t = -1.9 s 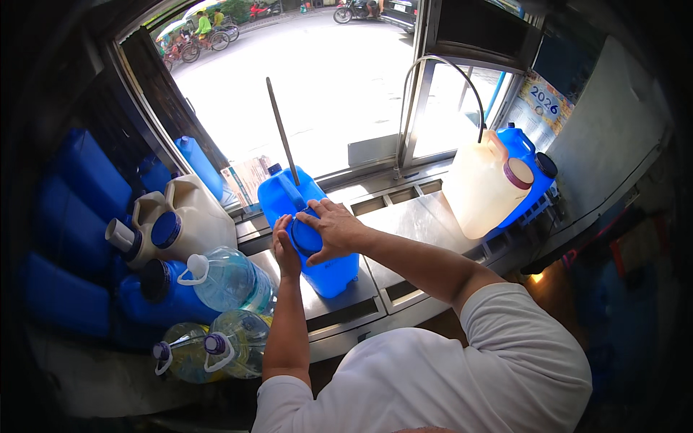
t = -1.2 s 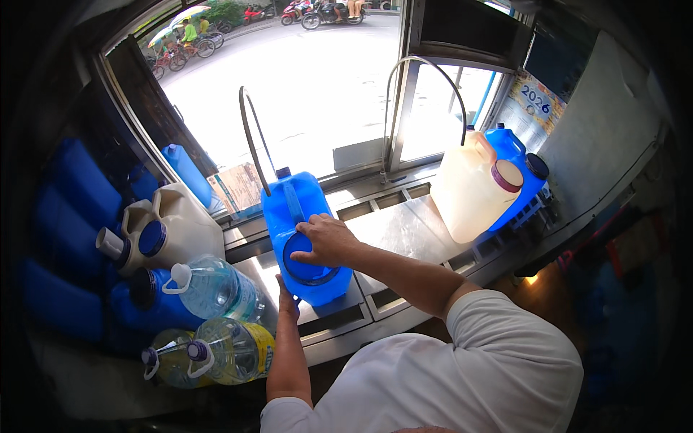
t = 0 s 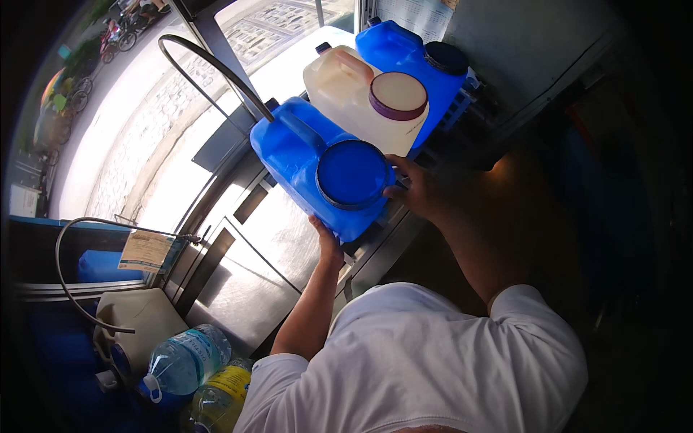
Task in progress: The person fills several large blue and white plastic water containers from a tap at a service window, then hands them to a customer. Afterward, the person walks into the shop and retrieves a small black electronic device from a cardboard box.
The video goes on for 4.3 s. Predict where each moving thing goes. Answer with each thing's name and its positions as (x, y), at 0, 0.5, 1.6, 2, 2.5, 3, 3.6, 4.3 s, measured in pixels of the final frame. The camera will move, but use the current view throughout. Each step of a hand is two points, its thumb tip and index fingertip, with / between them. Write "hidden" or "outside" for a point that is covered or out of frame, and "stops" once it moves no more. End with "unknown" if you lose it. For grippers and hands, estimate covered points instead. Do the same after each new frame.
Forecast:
blue plastic water container: (321, 169) (335, 169) hidden hidden hidden hidden hidden hidden
left hand: (308, 216)/(322, 209) (303, 210)/(302, 210) (478, 217)/(479, 218) (525, 186)/(516, 179) (585, 182)/(579, 179) (587, 195)/(583, 187) (630, 271)/(627, 270) (621, 271)/(619, 267)
right hand: (382, 196)/(387, 157) (380, 208)/(387, 189) (511, 301)/(509, 305) (551, 274)/(548, 279) (598, 254)/(596, 258) (621, 268)/(619, 269) (631, 292)/(628, 297) (629, 337)/(627, 340)

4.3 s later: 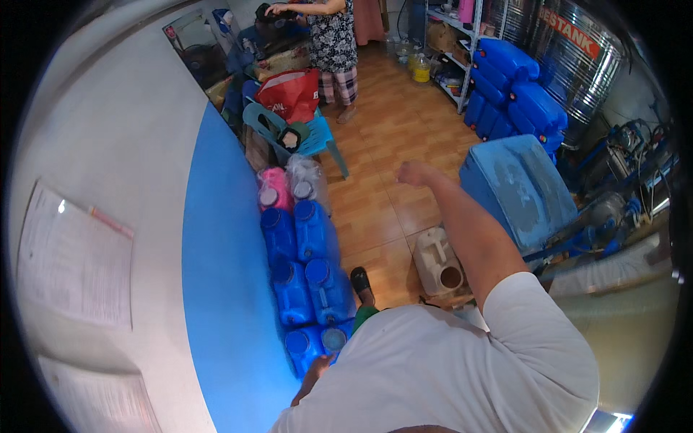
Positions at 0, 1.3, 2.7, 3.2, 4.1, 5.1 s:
left hand: (331, 351)/(329, 358) (320, 163)/(318, 175) (310, 83)/(306, 90) (300, 82)/(298, 89) (309, 79)/(309, 87) (298, 105)/(294, 112)
right hand: (396, 184)/(398, 177) (400, 105)/(404, 106) (351, 61)/(351, 63) (335, 65)/(336, 67) (291, 88)/(293, 85) (287, 83)/(288, 81)

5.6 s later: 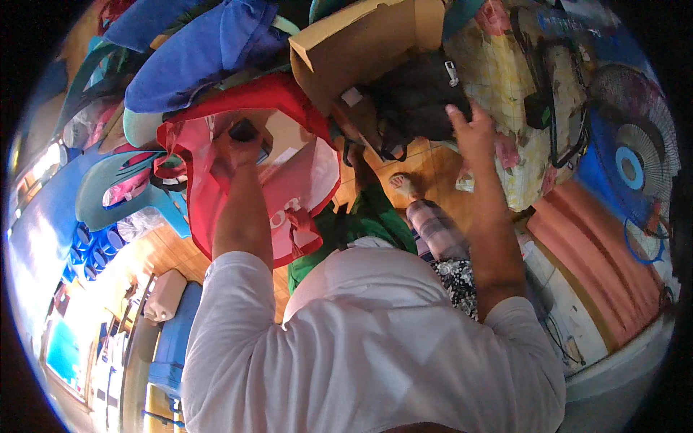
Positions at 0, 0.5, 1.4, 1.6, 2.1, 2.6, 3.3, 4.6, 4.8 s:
black zippered pouch: (420, 97) (525, 133) (546, 229) (474, 199) (415, 145) (406, 150) (400, 101) (391, 95) (391, 95)
black power bank with barcode: (247, 134) (249, 147) (272, 199) (350, 243) (371, 195) (360, 207) (348, 148) hidden hidden
black device with cables and green label: (539, 110) (539, 110) (539, 110) (539, 110) (539, 110) (539, 110) (539, 110) (474, 130) (408, 129)
left hand: (258, 134)/(234, 123) (255, 150)/(234, 135) (231, 180)/(279, 161) (289, 199)/(372, 180) (307, 145)/(378, 127) (290, 163)/(357, 136) (342, 139)/(344, 128) (373, 183)/(370, 172) (266, 171)/(271, 169)
right hand: (448, 107)/(459, 100) (566, 147)/(574, 134) (586, 203)/(594, 185) (481, 199)/(495, 173) (416, 215)/(421, 194) (427, 198)/(428, 173) (440, 82)/(443, 69) (468, 137)/(488, 107) (406, 125)/(425, 114)

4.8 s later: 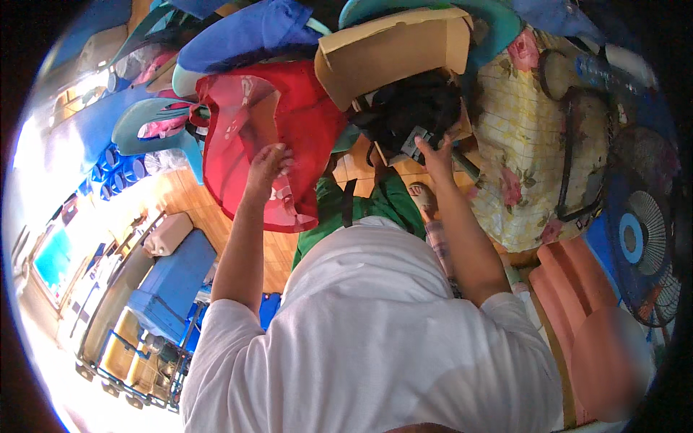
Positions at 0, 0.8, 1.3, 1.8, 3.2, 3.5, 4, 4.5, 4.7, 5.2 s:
black device with cables and green label: (420, 145) (410, 148) (404, 146) (415, 138) hidden hidden hidden hidden hidden hidden
closed cardboard box with white label: (263, 121) (307, 117) (312, 115) (289, 120) (217, 191) (223, 210) (227, 231) (254, 238) (258, 199) (281, 125)
left hand: (280, 148)/(286, 147) (283, 131)/(281, 132) (283, 137)/(277, 132) (268, 143)/(264, 135) (167, 229)/(188, 197) (172, 238)/(192, 206) (173, 248)/(194, 215) (213, 247)/(234, 231) (219, 223)/(240, 211) (259, 146)/(268, 141)
right hand: (418, 141)/(443, 136) (414, 134)/(450, 139) (406, 137)/(443, 131) (405, 143)/(436, 130) (247, 213)/(268, 161) (257, 254)/(275, 195) (265, 289)/(283, 227) (316, 260)/(332, 227) (404, 274)/(424, 248) (392, 244)/(406, 231)

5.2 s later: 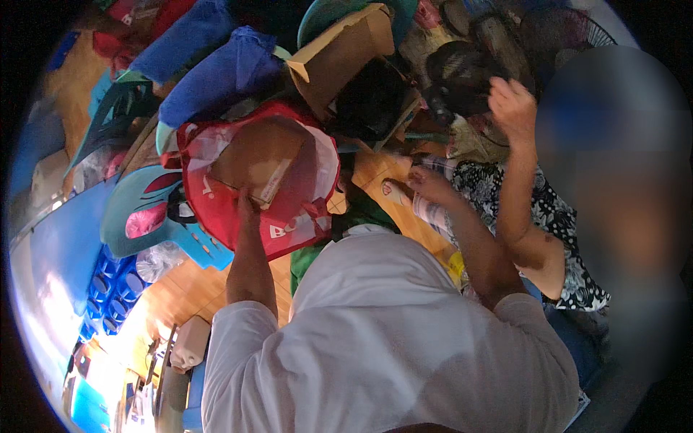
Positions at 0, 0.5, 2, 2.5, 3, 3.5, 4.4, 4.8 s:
black power bank with barcode: hidden hidden hidden (357, 96) (363, 58) (361, 96) (297, 206) (273, 252)
black device with cables and green label: hidden (372, 126) (384, 118) (405, 115) (433, 77) (444, 86) (333, 184) (324, 229)
left hand: (247, 185)/(251, 180) (245, 195)/(242, 195) (364, 111)/(353, 93) (364, 101)/(350, 95) (334, 48)/(371, 58) (360, 107)/(356, 69) (270, 223)/(293, 173) (251, 233)/(284, 195)
right hand: (402, 184)/(405, 174) (376, 116)/(396, 103) (375, 119)/(390, 114) (415, 114)/(416, 104) (465, 76)/(421, 61) (483, 80)/(432, 57) (335, 204)/(332, 158) (357, 191)/(339, 180)

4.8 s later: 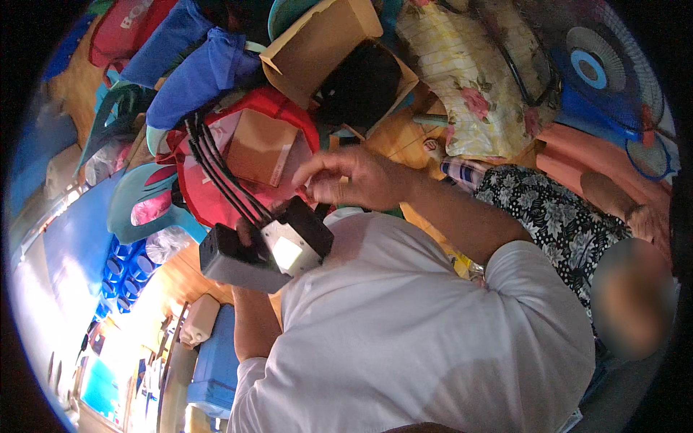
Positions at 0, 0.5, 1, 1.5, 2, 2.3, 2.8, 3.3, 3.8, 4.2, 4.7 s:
black zippered pouch: (361, 84) (362, 74) (408, 60) (367, 70) (367, 70) (367, 70) (367, 70) (367, 70) hidden hidden hidden
black power bank with barcode: (240, 262) (218, 248) (207, 243) (216, 243) (221, 234) (230, 206) (225, 186) (226, 273) (248, 283) (264, 283) (287, 287)
black device with cables and green label: (297, 237) (282, 222) (266, 218) (276, 221) (283, 209) (287, 177) (283, 148) (287, 273) (304, 292) (321, 292) (340, 297)
black USB cable: hidden hidden (366, 87) (364, 95) (361, 103) (360, 107) (439, 60) (197, 245) (152, 347) (177, 336) (211, 346)
left hand: (216, 244)/(256, 199) (220, 223)/(244, 201) (208, 216)/(250, 182) (208, 209)/(247, 181) (202, 204)/(239, 172) (200, 199)/(227, 156) (170, 208)/(216, 128) (212, 314)/(247, 250) (223, 336)/(278, 226) (240, 329)/(288, 235) (259, 333)/(310, 234)
right hand: (322, 203)/(306, 187) (352, 107)/(349, 93) (422, 61)/(421, 52) (374, 125)/(376, 124) (363, 121)/(364, 121) (366, 110)/(364, 104) (450, 64)/(444, 38) (260, 222)/(227, 177) (204, 304)/(179, 307) (210, 294)/(205, 286) (236, 303)/(235, 291)

